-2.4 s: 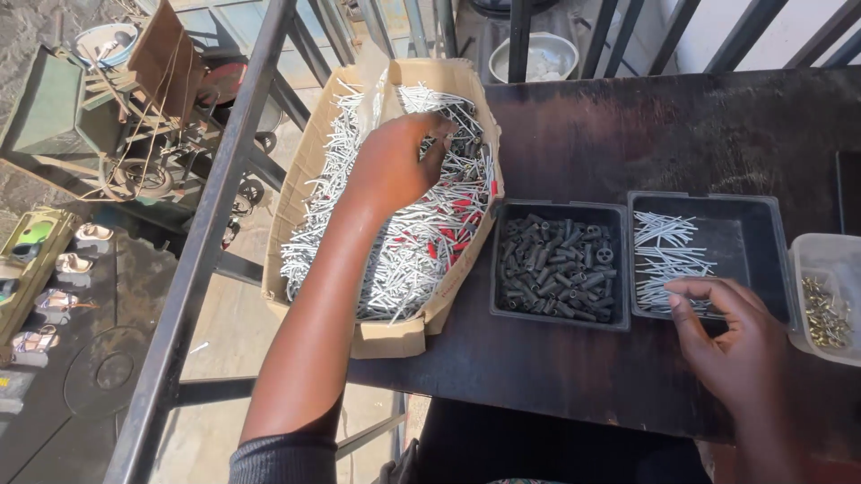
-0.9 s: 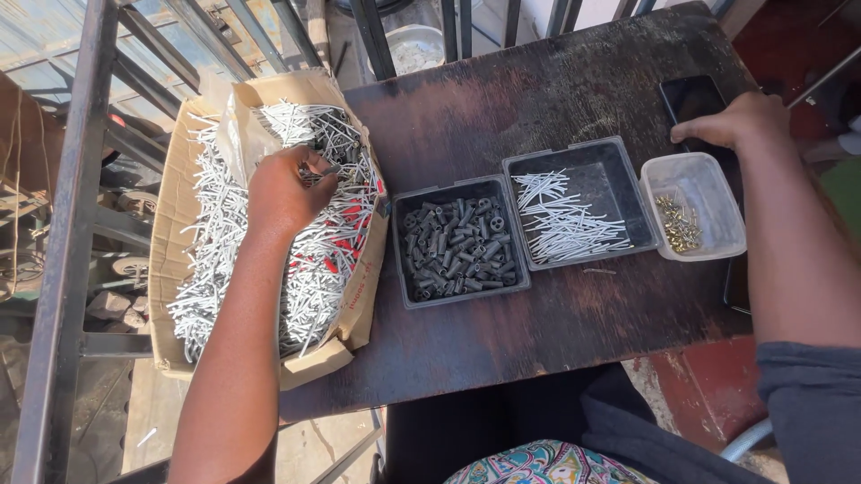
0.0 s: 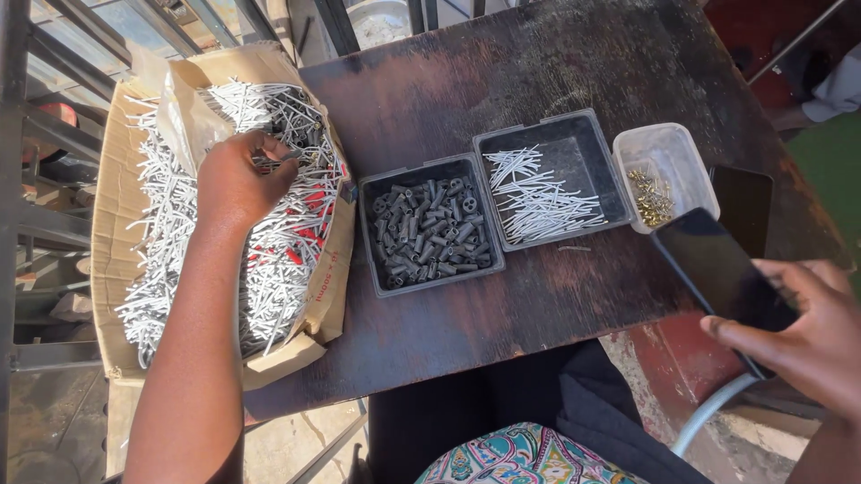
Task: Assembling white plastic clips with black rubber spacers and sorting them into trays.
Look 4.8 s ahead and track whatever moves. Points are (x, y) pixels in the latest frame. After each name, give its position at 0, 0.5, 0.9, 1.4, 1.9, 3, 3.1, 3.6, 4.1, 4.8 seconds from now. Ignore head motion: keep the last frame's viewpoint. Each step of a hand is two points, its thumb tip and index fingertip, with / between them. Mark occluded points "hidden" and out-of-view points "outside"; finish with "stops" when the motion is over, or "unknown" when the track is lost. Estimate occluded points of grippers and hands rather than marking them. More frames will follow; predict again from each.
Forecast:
black smartphone: (727, 285) (789, 206) (826, 183) (832, 171) (817, 173) (793, 181) (789, 180) (719, 188) (717, 178) (705, 185)
right hand: (714, 324)/(749, 268) (758, 226)/(842, 201) (823, 194)/(826, 204) outside outside/(839, 155) (858, 195)/(760, 165) (852, 193)/(754, 164) (788, 190)/(701, 167) (681, 236)/(709, 167) (647, 255)/(693, 176)

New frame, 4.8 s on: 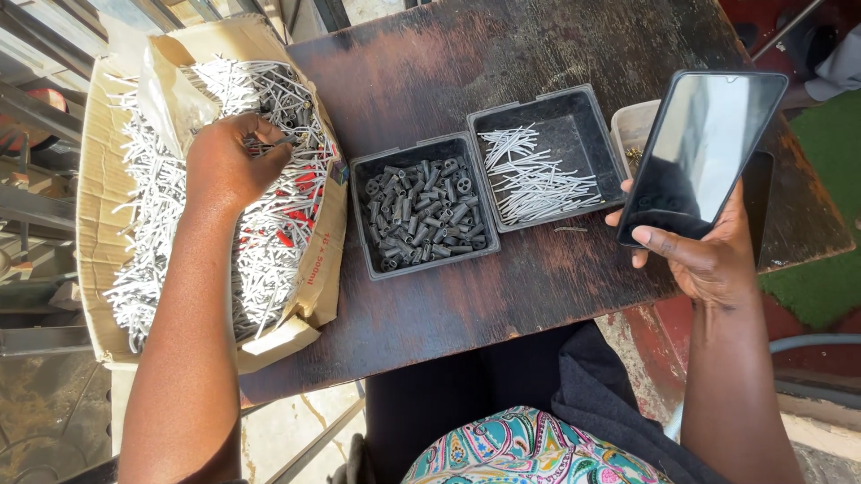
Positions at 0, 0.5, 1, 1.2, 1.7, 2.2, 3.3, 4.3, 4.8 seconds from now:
right hand: (639, 234)/(687, 152) (648, 231)/(714, 139) (648, 228)/(703, 140) (646, 228)/(703, 142) (670, 215)/(699, 141) (732, 188)/(659, 151) (742, 180)/(654, 152) (742, 176)/(660, 147) (655, 233)/(704, 137)

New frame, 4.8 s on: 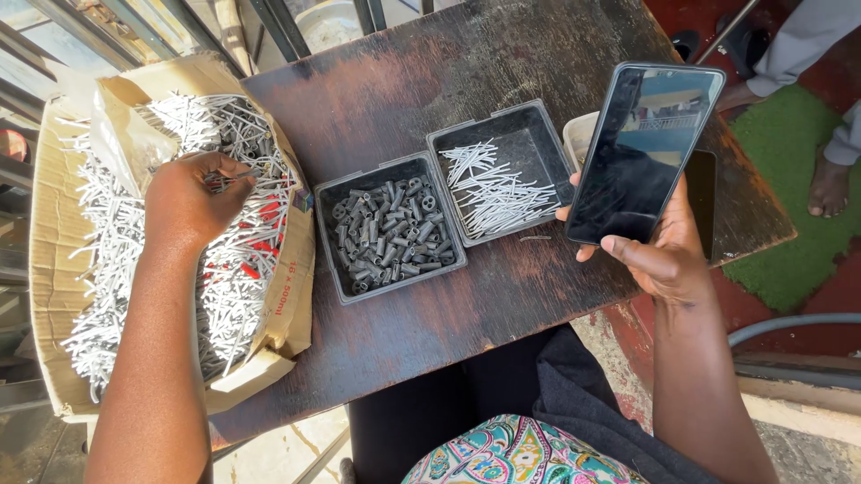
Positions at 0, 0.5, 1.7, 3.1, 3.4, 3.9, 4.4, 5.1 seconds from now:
black smartphone: (643, 156) (655, 151) (627, 65) (572, 148) (560, 159) (561, 164) (560, 169) (551, 181)
handful of small metal screws: (214, 181) (214, 184) (172, 160) (211, 180) stops
left hand: (251, 179)/(245, 180) (248, 181)/(245, 180) (211, 138)/(220, 135) (239, 179)/(240, 175) stops
right hand: (605, 238)/(639, 144) (605, 235)/(640, 151) (651, 113)/(637, 51) (540, 229)/(566, 160) (523, 241)/(557, 181) (529, 243)/(561, 182) (564, 204)/(561, 181) (590, 183)/(529, 181)

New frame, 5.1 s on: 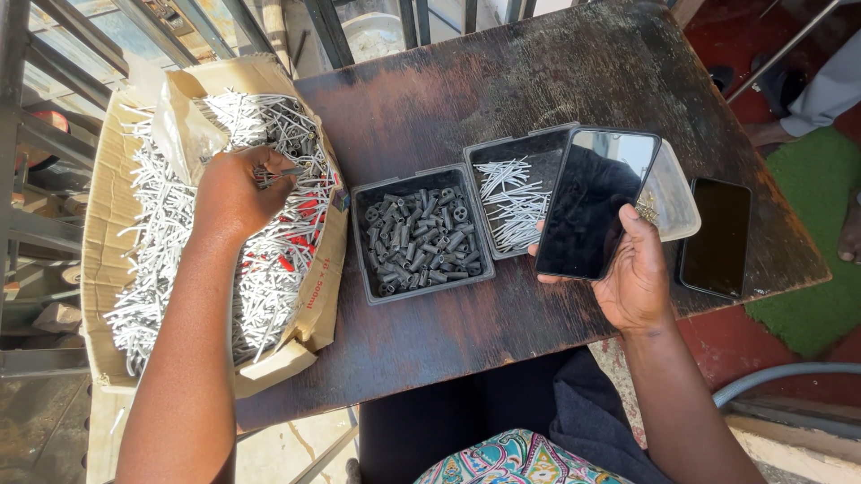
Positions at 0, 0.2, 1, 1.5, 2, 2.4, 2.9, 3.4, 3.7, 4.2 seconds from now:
black smartphone: (597, 204) (600, 206) (593, 208) (589, 211) (683, 115) (682, 81) (656, 91) (482, 110) stops
black rubber spacer: (288, 171) (288, 171) (290, 170) (289, 171) (292, 170) (286, 164) (334, 166) (369, 184) (377, 196) (382, 156)
left hand: (291, 178)/(286, 169) (291, 178)/(288, 170) (290, 179)/(289, 170) (292, 178)/(288, 170) (292, 178)/(292, 171) (281, 168)/(284, 165) (331, 171)/(334, 161) (362, 188)/(361, 180) (372, 196)/(373, 188) (226, 151)/(234, 147)
right hand: (632, 210)/(569, 202) (637, 208)/(568, 203) (646, 207)/(571, 197) (644, 211)/(569, 207) (734, 103)/(644, 116) (679, 67)/(666, 86) (668, 92)/(698, 92) (382, 208)/(364, 170) (386, 199)/(378, 189) (373, 164)/(360, 167)

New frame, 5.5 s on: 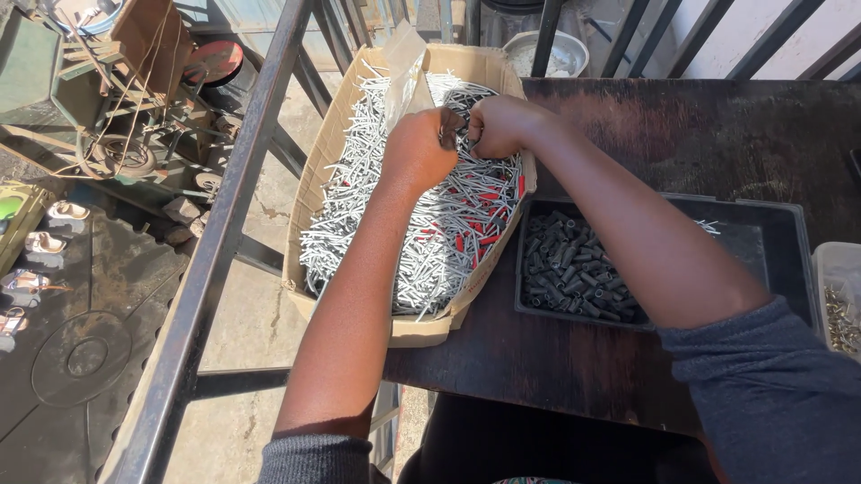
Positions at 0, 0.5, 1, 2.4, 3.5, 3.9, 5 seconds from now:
few black rubber spacers: hidden hidden hidden (543, 122) (608, 220) hidden hidden
left hand: (448, 135)/(460, 128) (478, 127)/(470, 111) (454, 114)/(460, 108) (431, 65)/(499, 90) (474, 91)/(482, 98) (465, 98)/(482, 101) (478, 142)/(492, 133)
right hand: (474, 154)/(476, 143) (466, 120)/(468, 120) (474, 114)/(464, 109) (559, 124)/(546, 107) (648, 184)/(601, 202) (662, 255)/(649, 244) (662, 342)/(663, 329)

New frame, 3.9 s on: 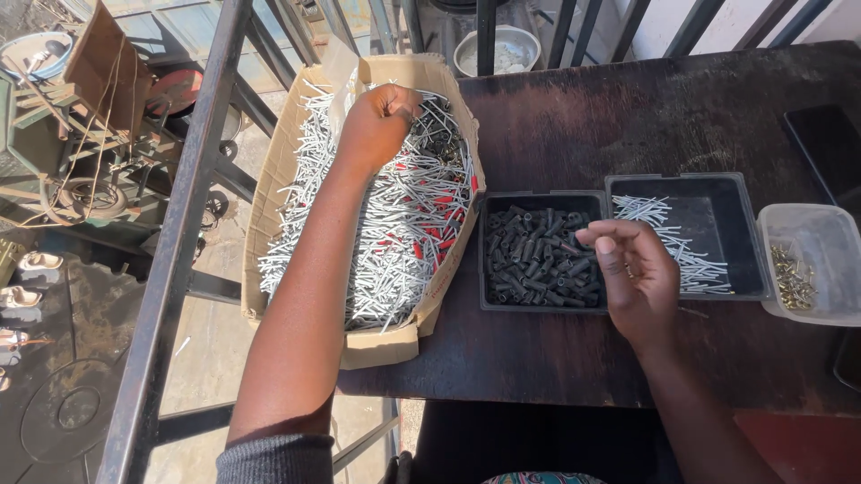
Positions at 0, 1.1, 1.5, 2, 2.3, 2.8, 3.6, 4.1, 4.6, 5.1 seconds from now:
left hand: (404, 108)/(420, 108) (429, 147)/(442, 137) (428, 141)/(428, 146) (433, 133)/(434, 131) (424, 136)/(422, 134) (585, 256)/(593, 238) (414, 85)/(405, 86) (401, 93)/(403, 104) (406, 94)/(411, 107) (404, 94)/(410, 112)
right hand: (603, 240)/(592, 231) (620, 324)/(620, 312) (619, 324)/(619, 312) (621, 325)/(620, 314) (621, 326)/(621, 311) (632, 243)/(586, 235) (599, 156)/(581, 132) (431, 136)/(434, 138) (435, 148)/(437, 144) (425, 149)/(433, 159)

